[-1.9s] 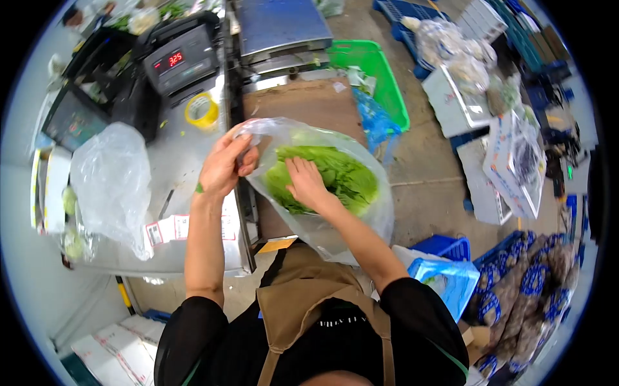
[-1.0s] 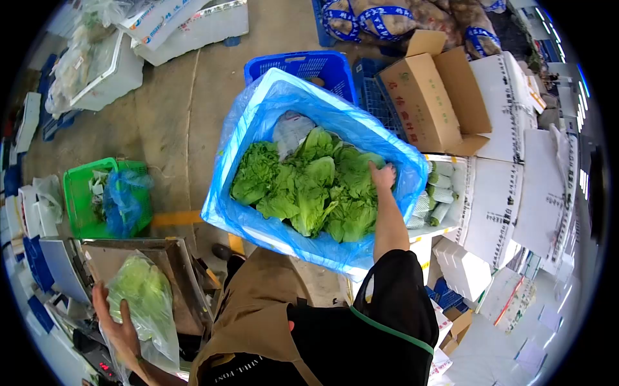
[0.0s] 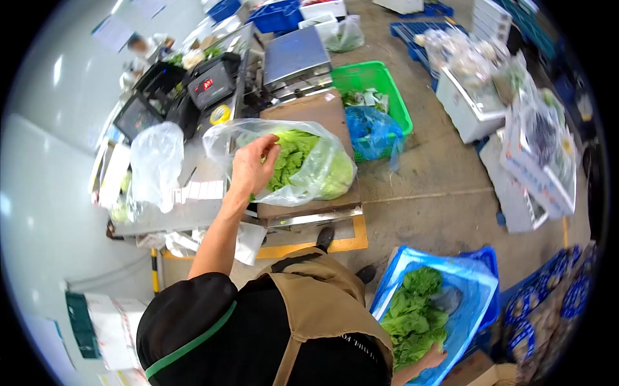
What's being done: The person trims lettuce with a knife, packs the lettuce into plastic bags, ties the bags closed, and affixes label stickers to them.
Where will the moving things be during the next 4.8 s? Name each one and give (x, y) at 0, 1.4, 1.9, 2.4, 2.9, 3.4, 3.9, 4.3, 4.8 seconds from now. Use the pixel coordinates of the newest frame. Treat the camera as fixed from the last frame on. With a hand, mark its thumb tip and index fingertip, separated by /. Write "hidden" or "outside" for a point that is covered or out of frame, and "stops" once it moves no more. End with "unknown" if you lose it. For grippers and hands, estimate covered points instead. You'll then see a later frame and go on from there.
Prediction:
clear plastic bag of lettuce: (285, 162) (291, 168) (302, 173) (291, 159) (294, 165) (302, 145) (315, 155) (322, 166) (306, 155)
head of green lettuce: (414, 345) (285, 194) (292, 206) (283, 164) (290, 179) hidden hidden hidden hidden
head of green lettuce: (385, 355) (385, 355) (385, 355) (385, 355) (385, 355) (385, 355) (385, 355) (385, 357) (393, 367)
left hand: (277, 148)/(275, 139) (299, 192)/(302, 173) (302, 199)/(308, 190) (283, 167)/(293, 151) (300, 184)/(309, 174) (320, 167)/(326, 159) (326, 163)/(332, 148) (329, 179)/(335, 166) (291, 150)/(294, 139)
right hand: (438, 343)/(446, 353) (326, 169)/(345, 158) (317, 206)/(323, 211) (318, 175)/(315, 177) (309, 177)/(306, 180) (309, 131)/(315, 139) (413, 323)/(418, 330) (373, 350)/(382, 374) (380, 363)/(385, 379)

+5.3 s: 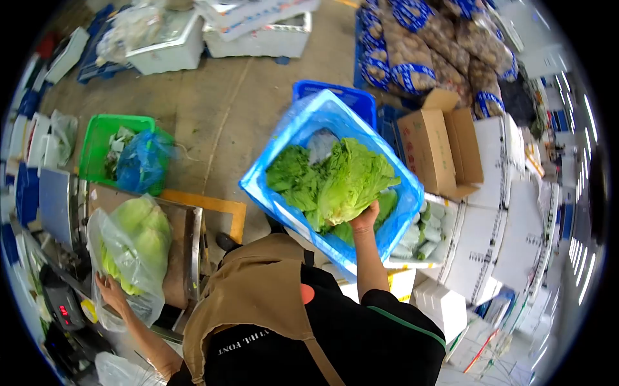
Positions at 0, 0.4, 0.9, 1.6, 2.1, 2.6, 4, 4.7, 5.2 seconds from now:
clear plastic bag of lettuce: (131, 259) (117, 282) (113, 291) (100, 308) (100, 308) (100, 308) (91, 312) (125, 261) (127, 255)
head of green lettuce: (351, 181) (180, 164) (77, 268) (68, 266) (70, 258) (95, 208) (117, 250) (115, 265) (115, 265)
torn lettuce leaf: hidden hidden hidden hidden (88, 299) (32, 252) hidden hidden hidden
left hand: (108, 277)/(96, 272) (97, 304)/(77, 307) (79, 313)/(84, 313) (90, 306)/(81, 306) (89, 302)/(86, 303) (36, 262)/(36, 258) (82, 333)/(80, 330) (93, 328)/(92, 322) (94, 318)/(94, 316)
right hand: (371, 198)/(363, 183) (206, 173)/(177, 165) (85, 277)/(76, 268) (82, 274)/(74, 256) (81, 267)/(77, 248) (97, 225)/(93, 205) (125, 256)/(102, 253) (220, 220)/(218, 206) (313, 219)/(339, 217)

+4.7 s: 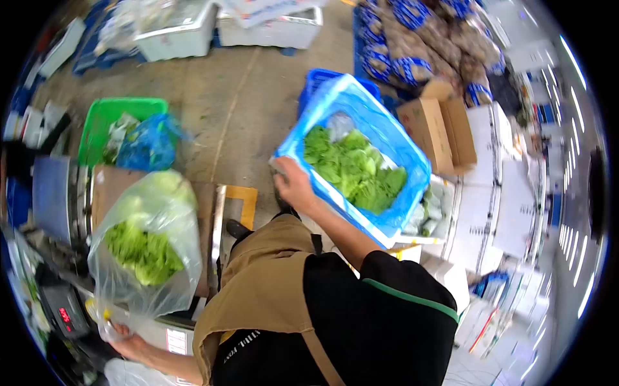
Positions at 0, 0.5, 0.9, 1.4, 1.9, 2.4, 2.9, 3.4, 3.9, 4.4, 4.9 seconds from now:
clear plastic bag of lettuce: (147, 241) (143, 239) (140, 243) (144, 242) (147, 243) (152, 241) (149, 255) (144, 254) (146, 252) stops
head of green lettuce: (352, 177) (353, 177) (359, 167) (356, 168) (356, 162) (375, 148) (144, 182) (140, 263) (138, 251) stops
left hand: (108, 328)/(106, 320) (108, 315)/(108, 312) (112, 327)/(111, 323) (123, 334)/(124, 328) (122, 335)/(121, 330) (118, 310)/(119, 303) (136, 309)/(140, 311) (95, 328)/(101, 319) (119, 337)/(119, 329) (164, 339)/(165, 332) (182, 339)/(187, 330)
right hand: (279, 177)/(278, 162) (339, 191)/(359, 190) (346, 187)/(366, 178) (333, 191)/(357, 174) (349, 182)/(361, 153) (390, 157)/(374, 160) (181, 226)/(159, 227) (159, 245)/(134, 250) (335, 143)/(342, 142) (301, 164)/(295, 155) (301, 161)/(295, 145)

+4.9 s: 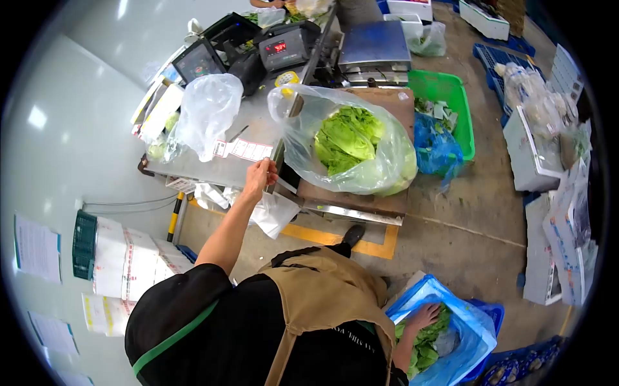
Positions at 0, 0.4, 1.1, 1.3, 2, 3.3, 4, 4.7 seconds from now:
head of green lettuce: (434, 317) (452, 344) (450, 244) (363, 160) (316, 141) (319, 158) stops
left hand: (267, 158)/(274, 166) (270, 143)/(276, 145) (289, 100)/(291, 105) (285, 101)/(293, 104) (265, 88)/(274, 90) (276, 111)/(268, 101) (290, 120)/(279, 113) (276, 113)/(275, 117)
right hand: (418, 302)/(434, 296) (446, 360)/(463, 358) (464, 299)/(472, 278) (406, 191)/(400, 169) (319, 169)/(331, 146) (418, 245)/(423, 240) (388, 370)/(391, 371) (419, 359)/(407, 368)

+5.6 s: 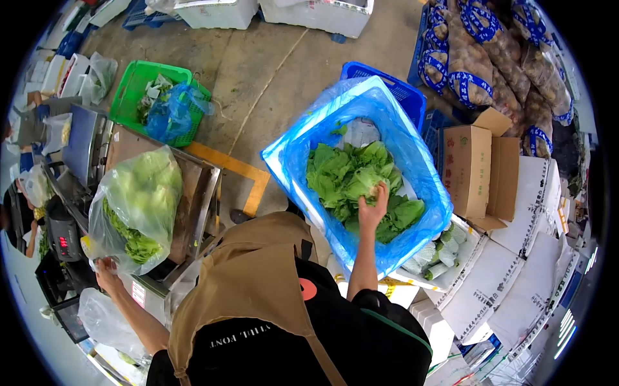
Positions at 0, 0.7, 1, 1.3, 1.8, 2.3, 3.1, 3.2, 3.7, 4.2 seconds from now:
clear plastic bag of lettuce: (135, 207) (106, 245) (90, 271) (87, 273) (83, 276) (78, 258) (94, 236) (88, 245) (90, 254) (109, 232)
head of green lettuce: (364, 185) (130, 242) (110, 251) (113, 229) (97, 253) (115, 223) (95, 247) stops
left hand: (99, 259)/(99, 257) (88, 274)/(90, 266) (77, 283)/(79, 273) (75, 275)/(78, 264) (73, 276)/(75, 264) (63, 262)/(66, 249) (68, 253)/(71, 244) (70, 253)/(76, 245) (84, 283)/(95, 270) (92, 276)/(95, 268)
right hand: (365, 196)/(378, 185) (146, 220)/(138, 190) (111, 223)/(119, 219) (125, 220)/(137, 206) (113, 234)/(111, 230) (113, 188)/(119, 175) (99, 199)/(103, 199) (90, 221)/(93, 218) (85, 155)/(93, 158) (161, 203)/(155, 187)

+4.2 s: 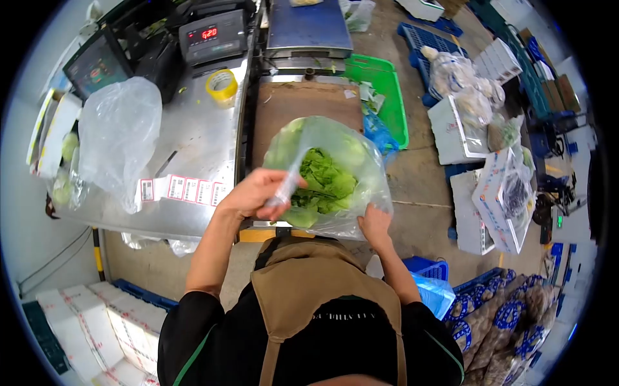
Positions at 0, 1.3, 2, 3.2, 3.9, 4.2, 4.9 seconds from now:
clear plastic bag of lettuce: (326, 177) (311, 179) (309, 168) (324, 168) (317, 173) (325, 171) (325, 171)
strip of red and white label stickers: (182, 189) (182, 189) (182, 189) (182, 189) (182, 191) (186, 186) (200, 177)
left hand: (289, 186)/(301, 187) (337, 163)/(333, 166) (346, 129)/(343, 138) (293, 122)/(295, 120) (160, 194)/(168, 199) (163, 183)/(170, 184) (182, 160)/(190, 162)
right hand: (360, 222)/(371, 209) (360, 149)/(337, 146) (347, 183)/(354, 189) (342, 192)/(347, 193) (311, 178)/(309, 169) (212, 181)/(203, 168) (202, 169)/(198, 158)

